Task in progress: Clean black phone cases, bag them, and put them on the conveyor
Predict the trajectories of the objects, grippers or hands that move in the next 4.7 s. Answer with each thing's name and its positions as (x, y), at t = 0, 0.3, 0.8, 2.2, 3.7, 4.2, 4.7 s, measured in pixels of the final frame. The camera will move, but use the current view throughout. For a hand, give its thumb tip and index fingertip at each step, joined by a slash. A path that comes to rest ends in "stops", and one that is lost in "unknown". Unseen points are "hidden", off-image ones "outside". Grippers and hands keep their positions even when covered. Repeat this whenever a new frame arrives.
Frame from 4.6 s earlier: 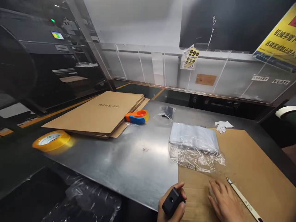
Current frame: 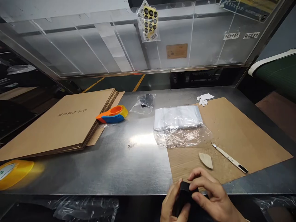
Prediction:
black plastic case: (184, 199) (184, 199) (185, 201) (171, 187) (151, 184) (149, 185) (137, 194)
left hand: (188, 203)/(180, 182) (188, 203)/(181, 182) (187, 207)/(181, 183) (163, 174)/(177, 177) (139, 179)/(159, 174) (136, 183)/(156, 174) (120, 204)/(143, 182)
right hand: (196, 200)/(192, 195) (194, 198)/(190, 195) (193, 193)/(193, 197) (224, 153)/(224, 152) unknown

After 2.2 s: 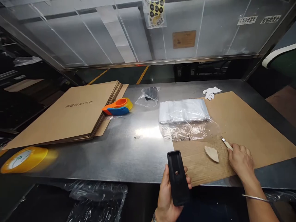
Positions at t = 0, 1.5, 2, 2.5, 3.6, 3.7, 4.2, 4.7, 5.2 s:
black plastic case: (178, 178) (160, 173) (158, 175) (146, 181) (143, 192) (144, 187) (151, 179) (154, 179) (156, 179)
cream utility knife: (234, 150) hidden hidden hidden (187, 209) (192, 205) (196, 194) (198, 197) (202, 197)
left hand: (170, 165)/(184, 168) (148, 169)/(166, 164) (145, 172)/(163, 165) (131, 190)/(152, 171) (126, 208)/(150, 177) (128, 203)/(150, 175) (137, 179)/(154, 168) (139, 180)/(158, 169) (144, 179)/(161, 168)

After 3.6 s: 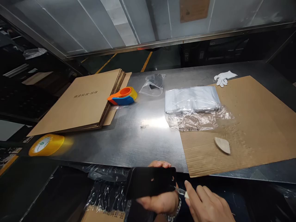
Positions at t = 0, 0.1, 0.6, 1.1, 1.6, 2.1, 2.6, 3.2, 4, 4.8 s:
black plastic case: (152, 182) (153, 177) (160, 169) (162, 170) (165, 170) (168, 167) (170, 167) (171, 166) (190, 174) (199, 190)
cream utility knife: (198, 200) (203, 196) (208, 187) (211, 190) (214, 189) (214, 190) (214, 192) (203, 203) (209, 189) (216, 172)
left hand: (135, 197)/(159, 167) (137, 192)/(158, 165) (145, 168)/(162, 158) (147, 170)/(166, 160) (152, 169)/(170, 159) (158, 158)/(176, 157) (160, 157)/(177, 158) (162, 155)/(179, 159) (182, 158)/(195, 168) (191, 167)/(206, 178)
right hand: (189, 198)/(185, 182) (190, 194)/(187, 178) (199, 187)/(192, 173) (199, 189)/(193, 176) (199, 188)/(194, 176) (201, 185)/(200, 189) (199, 186)/(201, 192) (195, 190)/(193, 204) (191, 193)/(197, 192) (196, 175)/(192, 157)

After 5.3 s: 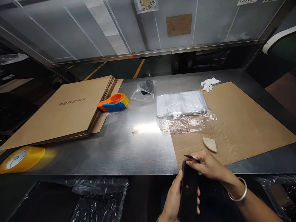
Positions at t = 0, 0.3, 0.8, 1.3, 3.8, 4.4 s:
black plastic case: (189, 190) (189, 191) (186, 189) (188, 188) (177, 183) (182, 187)
cream utility knife: (202, 162) (201, 162) (200, 153) (198, 162) (189, 170) (203, 164)
left hand: (182, 169)/(199, 189) (182, 170)/(199, 191) (179, 168)/(197, 190) (179, 169)/(195, 182) (173, 182)/(174, 179) (171, 173)/(189, 179)
right hand: (186, 163)/(191, 171) (187, 164)/(192, 171) (189, 152)/(192, 160) (187, 162)/(187, 165) (180, 162)/(188, 180) (192, 159)/(194, 167)

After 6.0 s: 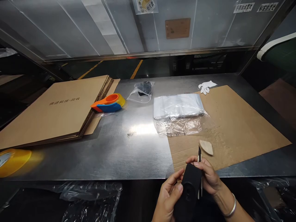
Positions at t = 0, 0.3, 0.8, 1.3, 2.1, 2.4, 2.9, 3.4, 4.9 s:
black plastic case: (188, 192) (186, 190) (186, 188) (180, 187) (177, 168) (178, 167) (174, 176) (178, 189) (182, 192)
cream utility knife: (200, 172) (200, 172) (200, 174) (199, 173) (203, 172) (203, 173) (198, 190) (196, 182) (194, 185)
left hand: (182, 184)/(183, 170) (180, 180)/(183, 169) (179, 176)/(183, 170) (180, 179)/(188, 174) (158, 165)/(169, 164) (160, 169)/(171, 169) (162, 171)/(165, 165) (176, 182)/(173, 172) (181, 189)/(178, 176)
right hand: (193, 163)/(187, 162) (191, 160)/(187, 160) (191, 159)/(188, 159) (190, 159)/(187, 159) (189, 174)/(188, 164) (189, 167)/(189, 159) (187, 189)/(185, 173) (190, 182)/(189, 189) (186, 183)/(189, 192)

